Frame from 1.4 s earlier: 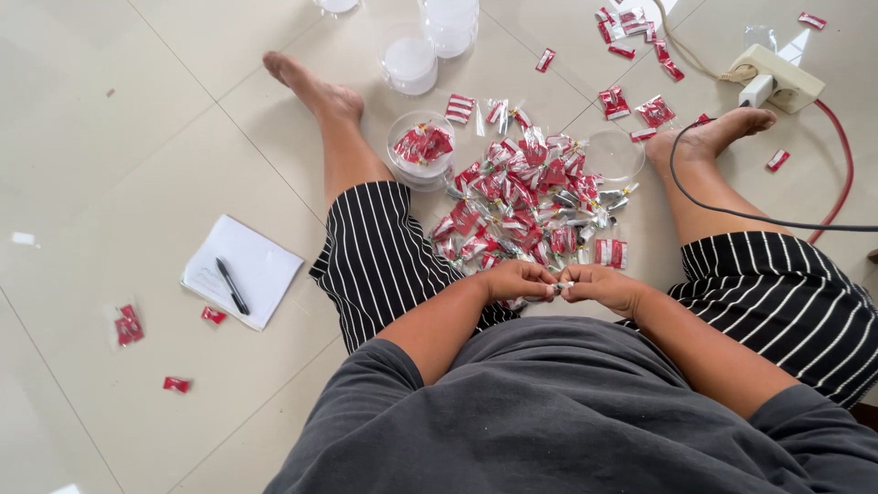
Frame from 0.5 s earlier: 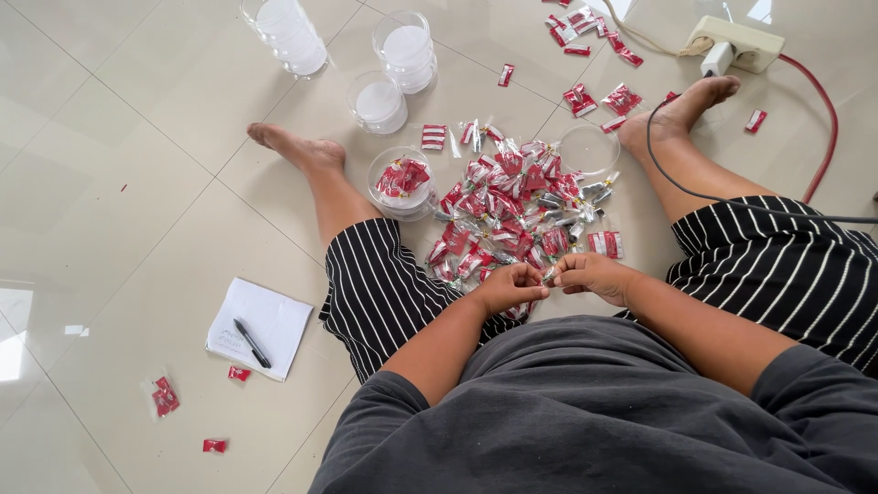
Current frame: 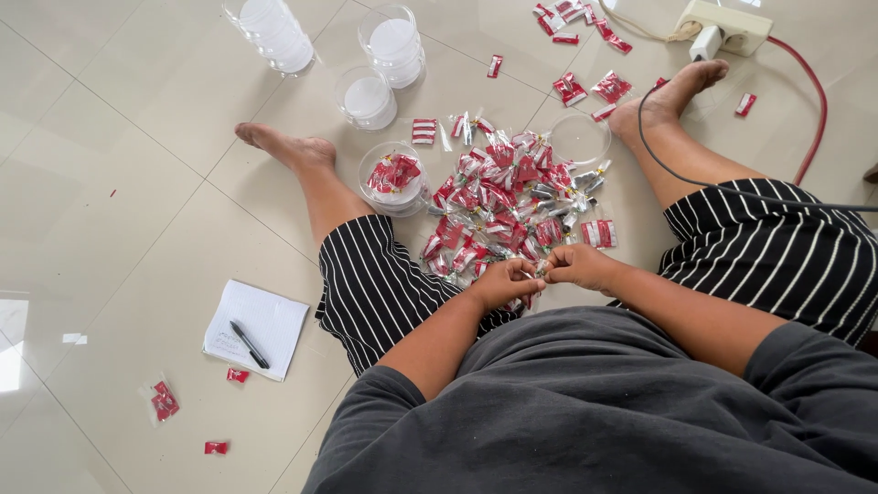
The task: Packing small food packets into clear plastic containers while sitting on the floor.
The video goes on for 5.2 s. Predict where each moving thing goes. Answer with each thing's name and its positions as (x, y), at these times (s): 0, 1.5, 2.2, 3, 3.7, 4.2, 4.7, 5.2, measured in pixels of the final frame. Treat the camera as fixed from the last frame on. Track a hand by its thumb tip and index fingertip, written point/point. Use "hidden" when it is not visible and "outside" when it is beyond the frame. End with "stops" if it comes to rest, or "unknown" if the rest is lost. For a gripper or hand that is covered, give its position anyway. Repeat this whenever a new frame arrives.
left hand: (540, 286)/(534, 276) (530, 273)/(529, 278) (530, 269)/(524, 272) (530, 274)/(528, 276) (534, 282)/(531, 279) stops

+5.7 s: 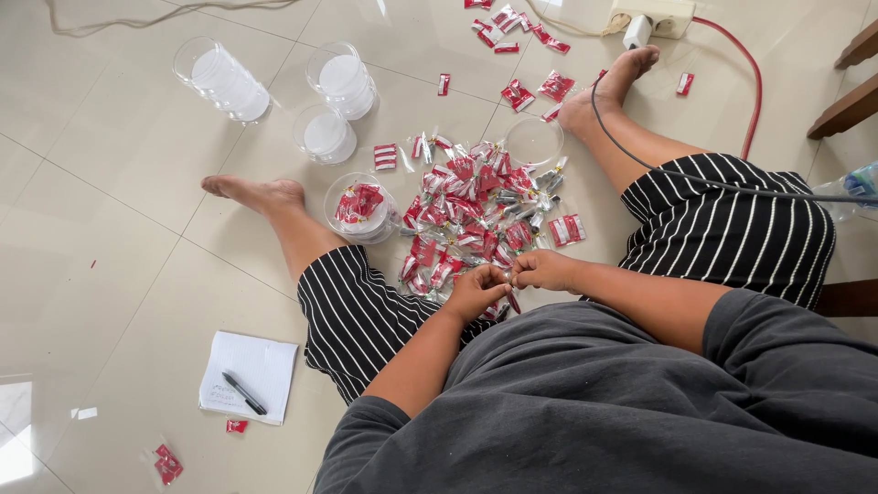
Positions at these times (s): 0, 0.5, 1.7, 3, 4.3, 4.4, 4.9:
small red and white food packet: (512, 291) (509, 286) (491, 304) (496, 298) stops
left hand: (509, 289)/(505, 280) (507, 292)/(505, 284) (490, 291)/(493, 288) (499, 293)/(493, 288) stops

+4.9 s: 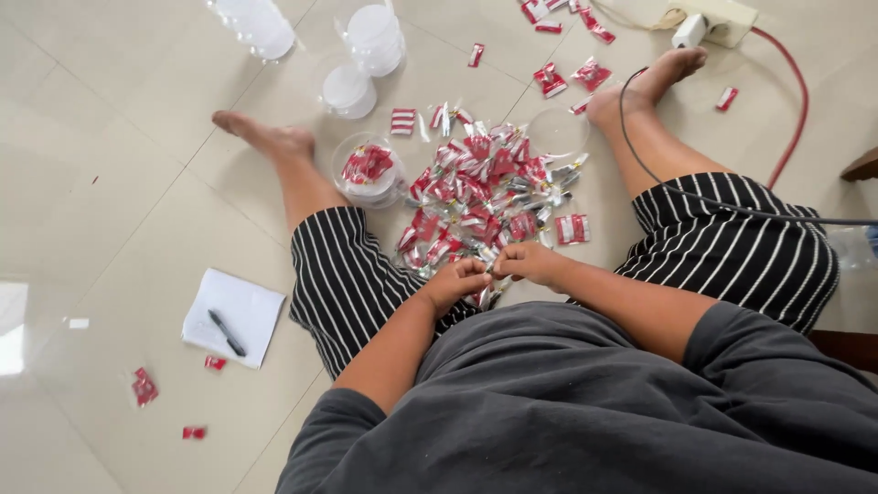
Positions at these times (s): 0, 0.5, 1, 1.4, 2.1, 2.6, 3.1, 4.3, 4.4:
left hand: (491, 277)/(486, 270) (490, 279)/(491, 267) (492, 282)/(492, 267) (495, 290)/(492, 275) (498, 294)/(495, 279) (498, 293)/(497, 283) (502, 277)/(500, 276) stops

